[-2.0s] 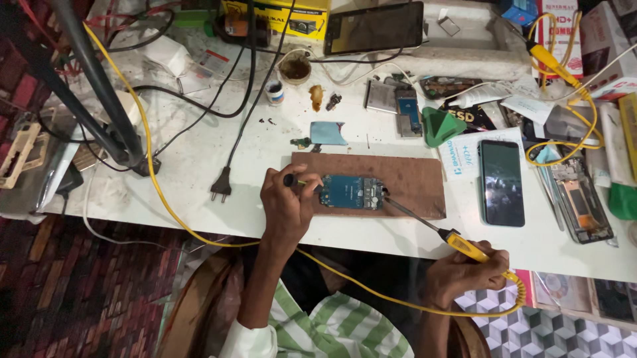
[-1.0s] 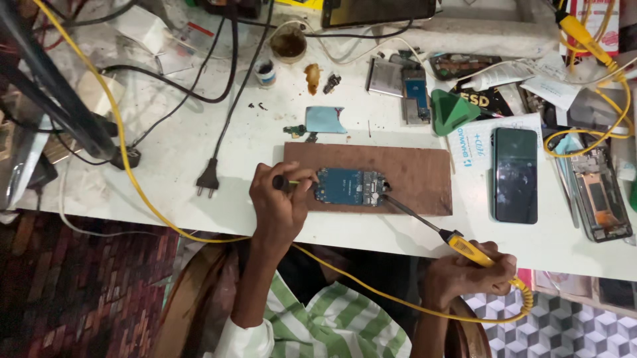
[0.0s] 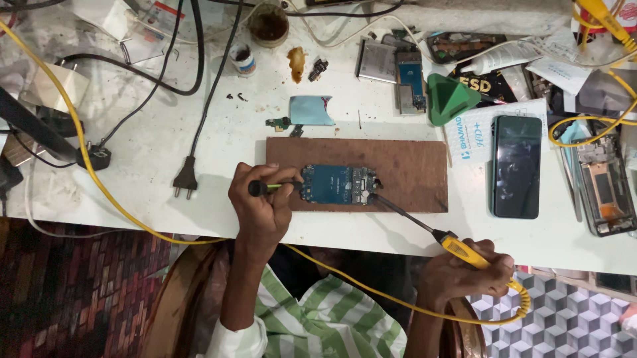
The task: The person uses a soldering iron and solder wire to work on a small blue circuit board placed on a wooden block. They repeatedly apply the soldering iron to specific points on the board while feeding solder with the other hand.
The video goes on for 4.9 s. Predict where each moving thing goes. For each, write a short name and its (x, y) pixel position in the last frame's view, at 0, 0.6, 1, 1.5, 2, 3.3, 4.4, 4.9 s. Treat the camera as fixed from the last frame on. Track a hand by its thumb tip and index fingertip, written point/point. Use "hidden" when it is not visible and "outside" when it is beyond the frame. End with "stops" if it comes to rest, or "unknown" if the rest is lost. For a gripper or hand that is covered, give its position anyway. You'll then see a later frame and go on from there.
yellow soldering iron: (455, 246) (524, 244) (484, 256) (467, 232) (457, 235) (456, 234) (454, 230) (460, 230)
small black and green screwdriver: (268, 187) (270, 184) (269, 182) (270, 180) (270, 178) (269, 175) (268, 174) (272, 167)
left hand: (295, 181)/(271, 166) (292, 175)/(274, 166) (289, 177)/(274, 165) (290, 172)/(275, 163) (292, 170)/(275, 163) (290, 171)/(275, 159) (291, 173)/(274, 158) (291, 165)/(278, 150)
right hand: (515, 267)/(482, 256) (550, 287)/(536, 250) (531, 283)/(496, 265) (514, 254)/(481, 243) (513, 252)/(484, 248) (503, 256)/(473, 247) (502, 247)/(478, 240) (513, 249)/(485, 239)

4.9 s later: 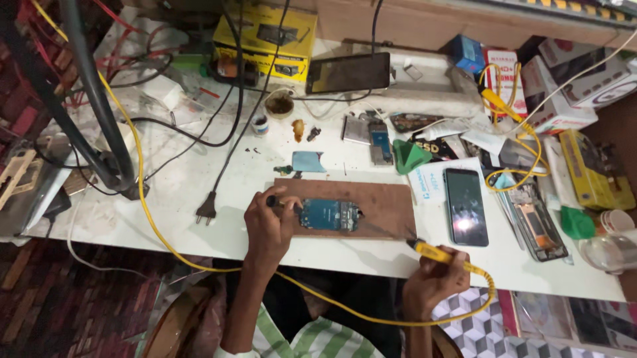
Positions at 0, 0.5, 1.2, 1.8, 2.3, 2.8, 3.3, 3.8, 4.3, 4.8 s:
yellow soldering iron: (427, 251) (369, 138) (345, 128) (354, 125) (350, 132) (343, 127) (351, 137) (351, 130) (368, 138) (442, 254)
right hand: (468, 259)/(447, 256) (385, 146)/(378, 135) (357, 131)/(355, 125) (371, 127)/(364, 125) (369, 126)/(357, 135) (360, 124)/(351, 123) (366, 129)/(356, 132) (369, 128)/(358, 129) (395, 134)/(379, 139) (479, 262)/(455, 259)

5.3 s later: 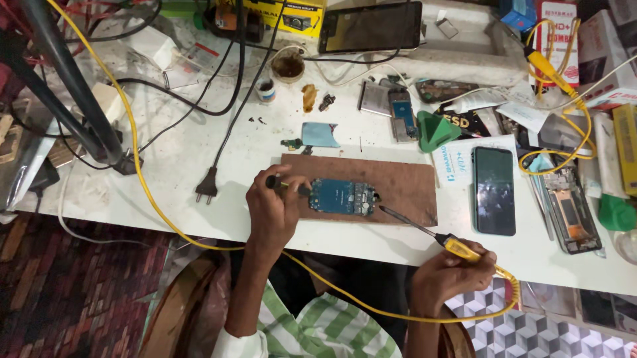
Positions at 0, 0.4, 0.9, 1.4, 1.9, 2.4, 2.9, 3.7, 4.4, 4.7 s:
yellow soldering iron: (456, 246) (451, 243) (454, 245) (451, 244) (450, 243) (450, 244) (441, 247) (447, 250) stops
right hand: (498, 257)/(474, 254) (495, 254)/(467, 252) (497, 255)/(467, 255) (493, 254)/(466, 248) (489, 251)/(463, 252) (492, 259)/(463, 250) (458, 269)/(474, 255) (489, 262)/(459, 255) (486, 262)/(464, 257) (490, 268)/(465, 261)

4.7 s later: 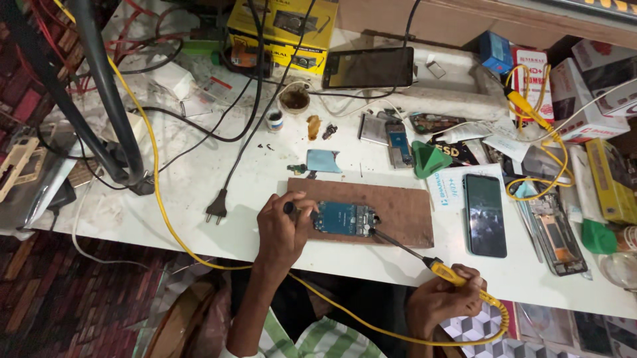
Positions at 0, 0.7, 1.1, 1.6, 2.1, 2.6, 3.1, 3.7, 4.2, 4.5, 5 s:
yellow soldering iron: (443, 271) (442, 272) (444, 270) (442, 269) (475, 265) (450, 261) (444, 262) (433, 262) (435, 264) (438, 263) (435, 268)
right hand: (483, 282)/(459, 276) (489, 282)/(461, 276) (489, 286)/(459, 274) (485, 281)/(455, 272) (520, 291)/(484, 280) (499, 279)/(472, 268) (493, 276)/(465, 269) (473, 275)/(450, 268) (471, 279)/(452, 269) (474, 291)/(457, 272) (475, 291)/(454, 277)

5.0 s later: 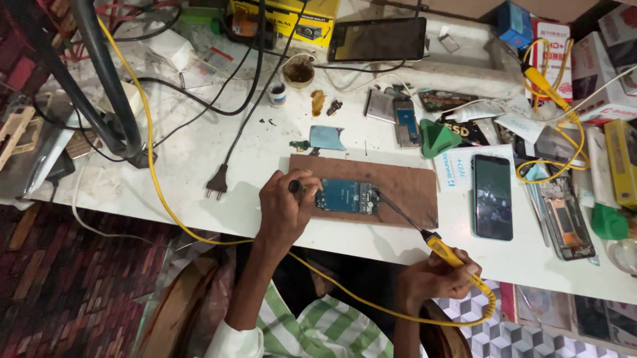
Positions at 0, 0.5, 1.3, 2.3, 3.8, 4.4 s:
yellow soldering iron: (439, 248) (434, 240) (430, 232) (442, 195) (443, 184) (405, 130)
right hand: (478, 272)/(457, 258) (475, 263)/(454, 251) (471, 243)/(454, 240) (471, 189)/(463, 195) (462, 177)/(463, 182) (423, 138)/(419, 129)

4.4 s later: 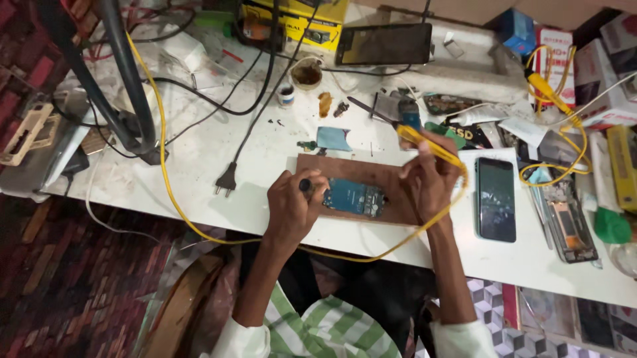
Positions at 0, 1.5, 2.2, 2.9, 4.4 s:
yellow soldering iron: (410, 135) (384, 123) (385, 125) (432, 127) (454, 233)
right hand: (427, 143)/(424, 134) (403, 128)/(393, 122) (402, 127)/(393, 122) (463, 138)/(445, 127) (499, 236)/(470, 239)

